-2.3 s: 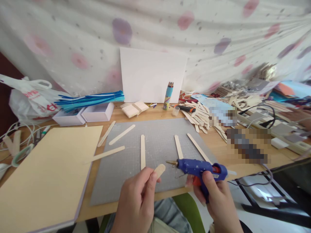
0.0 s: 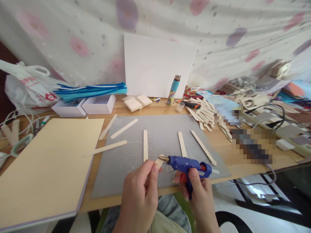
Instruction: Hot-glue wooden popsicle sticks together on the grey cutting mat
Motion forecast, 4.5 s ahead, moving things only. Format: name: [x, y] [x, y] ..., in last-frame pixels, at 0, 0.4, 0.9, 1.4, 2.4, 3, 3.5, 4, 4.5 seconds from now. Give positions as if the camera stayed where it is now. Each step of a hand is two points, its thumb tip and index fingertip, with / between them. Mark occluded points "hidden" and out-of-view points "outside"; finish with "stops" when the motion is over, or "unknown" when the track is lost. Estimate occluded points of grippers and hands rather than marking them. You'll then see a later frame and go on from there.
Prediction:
blue hot glue gun: [190, 167] [190, 169] [191, 170] [191, 169] [192, 163] [242, 145] [229, 146] stops
wooden popsicle stick: [157, 164] [158, 166] [158, 167] [158, 167] [168, 178] [154, 168] [153, 174] [152, 183] [156, 182]
left hand: [157, 165]/[161, 178] [158, 166]/[161, 180] [161, 170]/[159, 186] [162, 169]/[159, 186] [169, 176]/[169, 192] [163, 166]/[159, 177] [154, 157]/[158, 160] [150, 163]/[141, 149] [120, 156]/[122, 163]
right hand: [190, 166]/[177, 178] [190, 168]/[177, 180] [190, 170]/[180, 181] [190, 168]/[177, 179] [193, 162]/[181, 173] [236, 138]/[237, 148] [245, 153]/[245, 153] [150, 189]/[158, 209] [153, 187]/[161, 209]

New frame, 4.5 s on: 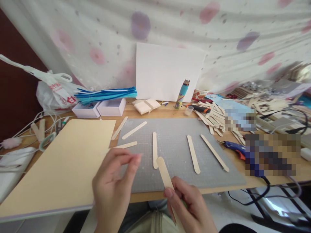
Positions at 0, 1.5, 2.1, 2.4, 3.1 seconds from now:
wooden popsicle stick: [168, 183] [172, 190] [165, 187] [184, 185] [171, 183]
left hand: [136, 154]/[137, 161] [155, 161]/[161, 163] [151, 159]/[154, 165] [113, 145]/[114, 163] [164, 156]/[166, 163]
right hand: [166, 187]/[173, 210] [171, 192]/[176, 219] [165, 194]/[178, 216] [183, 185]/[186, 209] [169, 186]/[179, 212]

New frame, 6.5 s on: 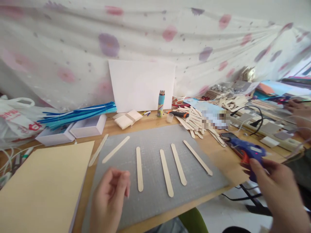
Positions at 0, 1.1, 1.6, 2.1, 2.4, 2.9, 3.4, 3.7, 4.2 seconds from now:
blue hot glue gun: hidden [193, 187] [207, 183] [195, 187] [195, 190] [189, 184] [185, 180] [182, 180] [185, 181]
left hand: [128, 169]/[124, 182] [160, 181]/[162, 200] [163, 182]/[167, 197] [162, 183]/[165, 203] [160, 184]/[164, 203] [159, 184]/[160, 206] [154, 187]/[157, 205] [153, 189]/[158, 202] [154, 191]/[159, 207]

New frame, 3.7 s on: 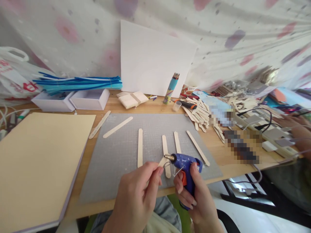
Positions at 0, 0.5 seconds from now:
right hand: [192, 161]/[178, 183] [197, 166]/[177, 186]

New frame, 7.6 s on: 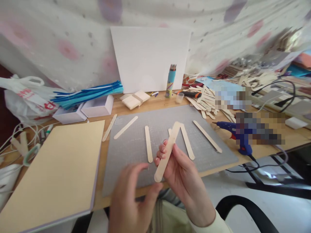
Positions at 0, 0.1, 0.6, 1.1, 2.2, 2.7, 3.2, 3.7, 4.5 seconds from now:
blue hot glue gun: [239, 131] [239, 131] [239, 131] [239, 131] [239, 131] [239, 131] [276, 139] [195, 163] [189, 161]
wooden popsicle stick: [167, 151] [173, 151] [180, 152] [183, 154] [193, 157] [149, 181] [148, 168] [157, 155] [157, 163]
left hand: [158, 180]/[153, 173] [164, 176]/[162, 177] [162, 184]/[170, 180] [165, 189]/[171, 198] [164, 176]/[170, 179] [146, 148]/[151, 156] [153, 147]/[155, 166] [160, 152]/[163, 170] [171, 161]/[164, 175]
right hand: [173, 144]/[167, 144] [178, 146]/[171, 146] [180, 151]/[178, 155] [182, 156]/[180, 161] [192, 164]/[186, 163] [213, 160]/[210, 153] [241, 137]/[240, 136] [199, 166]/[181, 184] [191, 161]/[182, 180]

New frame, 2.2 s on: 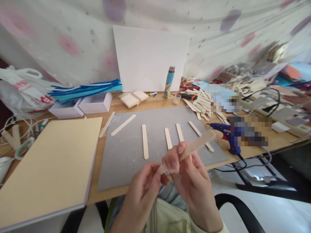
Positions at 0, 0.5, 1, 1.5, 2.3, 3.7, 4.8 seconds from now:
blue hot glue gun: [229, 131] [229, 131] [261, 139] [189, 158] [183, 156] stops
wooden popsicle stick: [187, 151] [145, 173] [145, 162] [153, 149] [153, 157] [153, 157] [151, 158]
left hand: [159, 169]/[164, 173] [143, 143]/[147, 151] [150, 142]/[151, 161] [157, 146]/[159, 164] [167, 155]/[159, 168] [172, 164]/[161, 162] [171, 163]/[157, 168]
right hand: [186, 156]/[180, 156] [206, 156]/[203, 150] [232, 137]/[231, 136] [192, 161]/[175, 178] [185, 157]/[176, 175] [183, 155]/[173, 171] [181, 158]/[172, 174]

